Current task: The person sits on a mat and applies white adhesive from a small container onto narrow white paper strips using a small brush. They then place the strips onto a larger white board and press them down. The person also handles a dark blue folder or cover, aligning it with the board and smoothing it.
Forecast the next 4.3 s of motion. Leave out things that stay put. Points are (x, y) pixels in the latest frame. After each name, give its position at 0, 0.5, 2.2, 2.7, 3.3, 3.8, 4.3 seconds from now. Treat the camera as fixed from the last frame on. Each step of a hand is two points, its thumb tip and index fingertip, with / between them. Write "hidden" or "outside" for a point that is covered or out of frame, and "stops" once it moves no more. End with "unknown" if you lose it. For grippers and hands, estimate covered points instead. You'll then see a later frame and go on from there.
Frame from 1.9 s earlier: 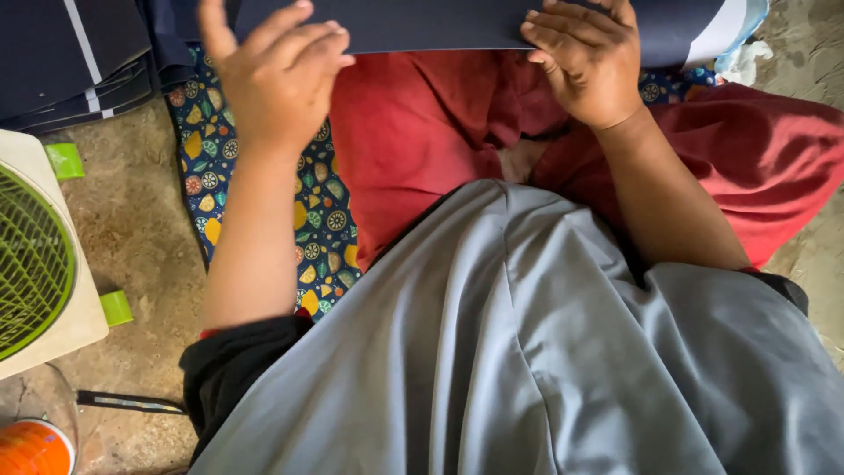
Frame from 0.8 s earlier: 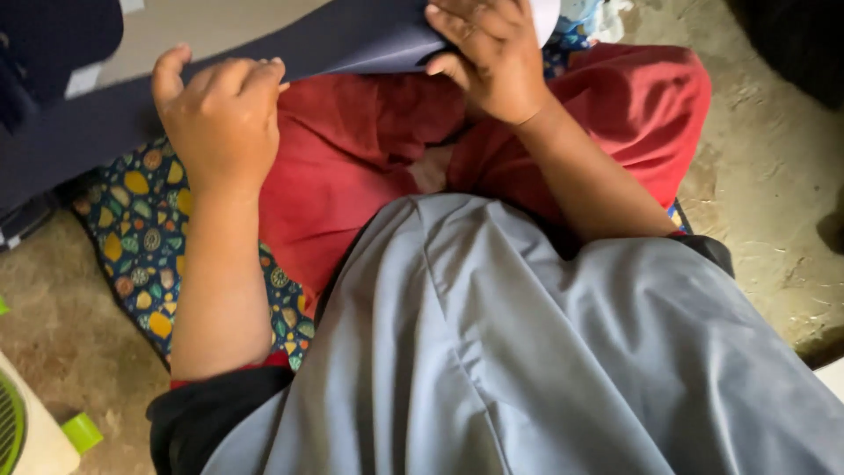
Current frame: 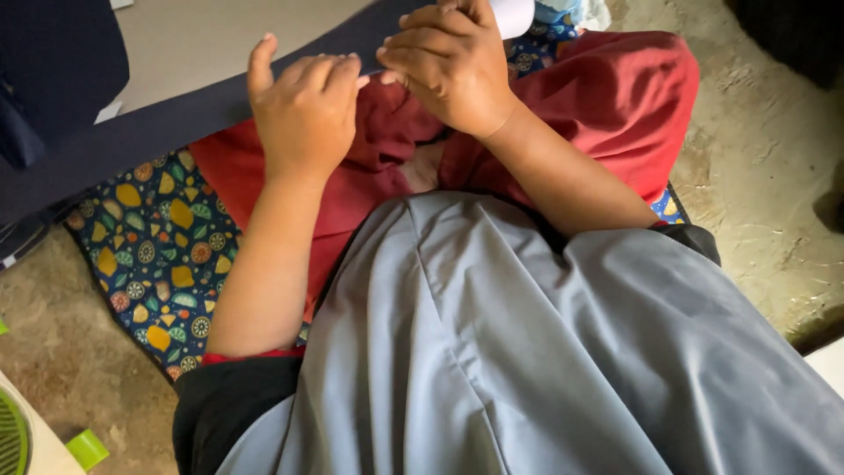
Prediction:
navy POLO paper bag sheet with white back: (283, 46) (268, 16) (264, 7) outside outside outside outside
left hand: (364, 66)/(355, 65) (302, 52)/(309, 67) (212, 107)/(202, 109) (289, 69)/(255, 53) (176, 89)/(165, 83) (195, 53)/(187, 64) (194, 53)/(197, 43)
right hand: (374, 68)/(378, 53) (586, 23)/outside outside outside outside (211, 72)/(201, 57) (259, 95)/(209, 49)

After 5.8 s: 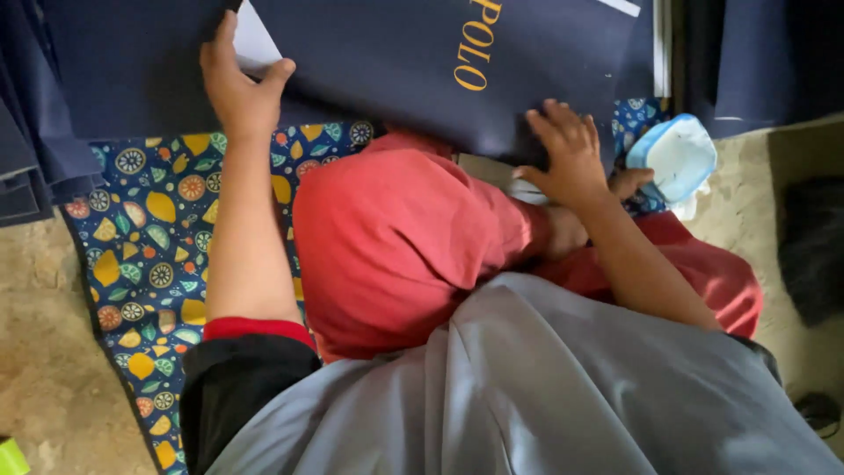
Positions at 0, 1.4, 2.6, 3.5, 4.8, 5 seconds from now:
navy POLO paper bag sheet with white back: (442, 66) (366, 240) (372, 254) (361, 209) (377, 206) (395, 208)
left hand: (284, 58)/(229, 12) (198, 298)/(185, 285) (235, 296)/(254, 275) (390, 225)/(389, 209) (398, 220)/(395, 218) (401, 217)/(399, 217)
right hand: (516, 168)/(533, 109) (394, 248)/(396, 214) (498, 281)/(511, 232) (471, 227)/(483, 216) (595, 235)/(590, 219) (581, 242)/(584, 219)

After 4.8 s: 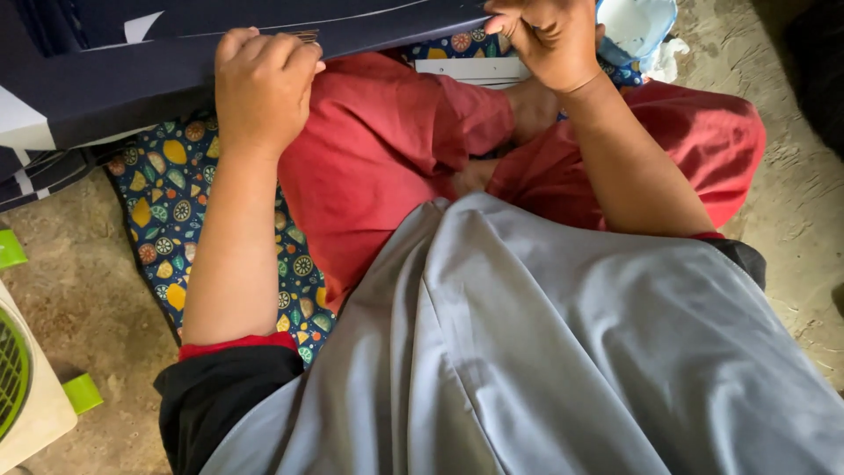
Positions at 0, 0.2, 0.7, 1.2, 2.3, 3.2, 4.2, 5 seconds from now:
navy POLO paper bag sheet with white back: (290, 29) (304, 27) (292, 32) (339, 31) (343, 22) outside (283, 26) (36, 119)
left hand: (319, 53)/(317, 53) (322, 51)/(321, 52) (339, 55)/(338, 51) (343, 53)/(334, 44) (157, 66)/(161, 82) (236, 32)/(232, 2) (245, 88)/(203, 80) (95, 56)/(7, 43)
right hand: (491, 22)/(491, 19) (473, 23)/(480, 13) (389, 38)/(405, 34) (411, 27)/(421, 23) (579, 37)/(554, 31) (440, 43)/(414, 39) outside (157, 40)/(154, 5)

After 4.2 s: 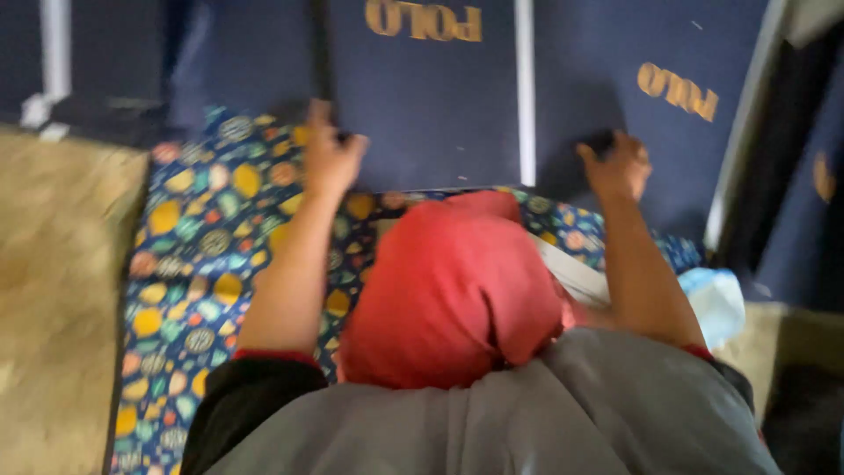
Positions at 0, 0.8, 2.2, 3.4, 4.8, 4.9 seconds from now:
navy POLO paper bag sheet with white back: (429, 92) (87, 51) stops
navy POLO paper bag sheet with white back: (633, 106) (633, 106) (633, 106) (633, 106) (576, 123) (560, 88)
left hand: (361, 136)/(324, 100) (252, 64)/(165, 6) (309, 74)/(277, 21) (591, 210)/(609, 192) (597, 11)/outside (481, 9)/outside
right hand: (581, 147)/(618, 132) (328, 88)/(342, 35) (543, 221)/(547, 194) (657, 238)/(656, 236) unknown

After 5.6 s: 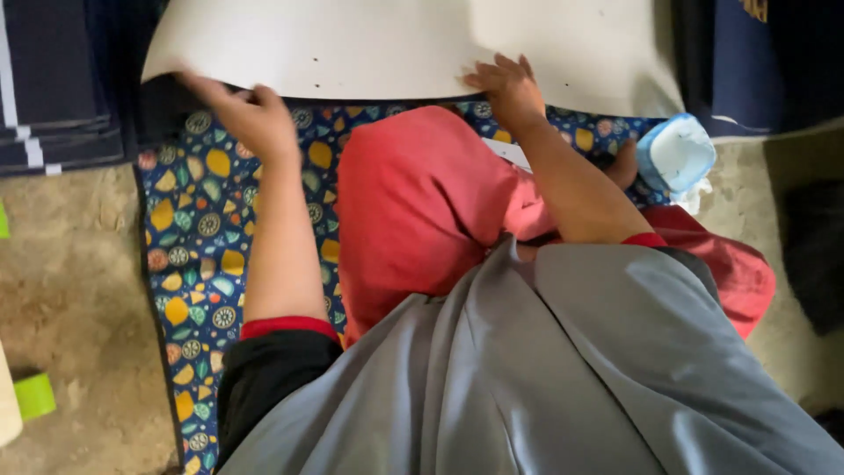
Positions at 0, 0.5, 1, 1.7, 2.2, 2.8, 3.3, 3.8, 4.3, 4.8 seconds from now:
navy POLO paper bag sheet with white back: (415, 46) (428, 67) (450, 63) (446, 73) (423, 79) (425, 83) (442, 82) (470, 76) (471, 78) (470, 83)
small dark hand tool: hidden hidden (286, 88) (282, 95) (283, 93) (289, 98) (294, 95) (339, 97) stops
left hand: (252, 92)/(173, 73) (272, 107)/(227, 111) (281, 90)/(260, 72) (286, 96)/(262, 78) (281, 92)/(268, 87) (275, 98)/(259, 85) (282, 100)/(273, 76) (307, 70)/(293, 54) (306, 68)/(299, 61) (300, 68)/(300, 70)
right hand: (498, 89)/(466, 79) (464, 100)/(444, 75) (301, 89)/(279, 75) (303, 110)/(272, 92) (309, 106)/(278, 96) (319, 107)/(279, 95) (301, 109)/(285, 88) (321, 58)/(320, 65) (319, 61)/(321, 65) (316, 64)/(320, 70)

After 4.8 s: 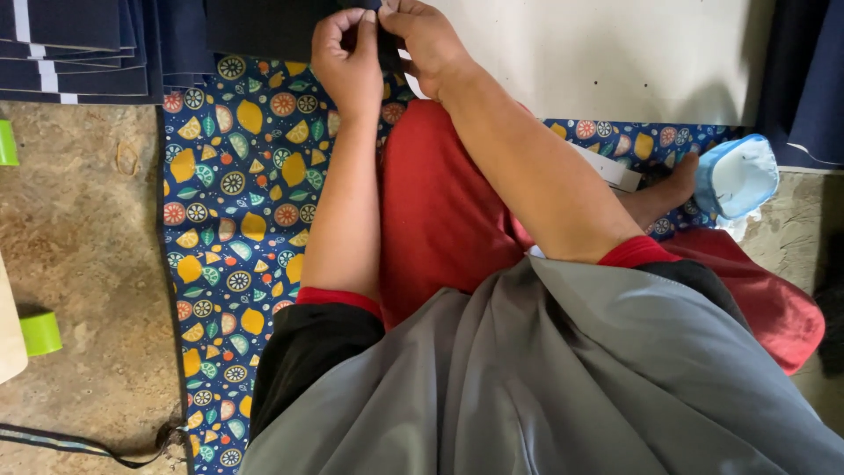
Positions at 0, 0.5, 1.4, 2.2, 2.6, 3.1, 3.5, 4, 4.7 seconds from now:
navy POLO paper bag sheet with white back: (527, 55) (525, 60) (526, 59) (497, 50) (416, 33) stops
small dark hand tool: (394, 57) (392, 59) (396, 58) hidden hidden hidden hidden (579, 92) (571, 94)
left hand: (365, 15)/(364, 17) (359, 20)/(360, 28) (366, 28)/(370, 18) (343, 40)/(319, 11) outside (636, 17)/(615, 14) (558, 70)/(542, 75) (562, 70)/(558, 78) (559, 81)/(559, 84)
right hand: (380, 12)/(385, 21) (381, 19)/(384, 25) (381, 11)/(388, 21) (373, 27)/(364, 14) (546, 65)/(535, 56) (597, 119)/(592, 108) (574, 103)/(572, 77) (595, 95)/(592, 76) (582, 81)/(587, 73)

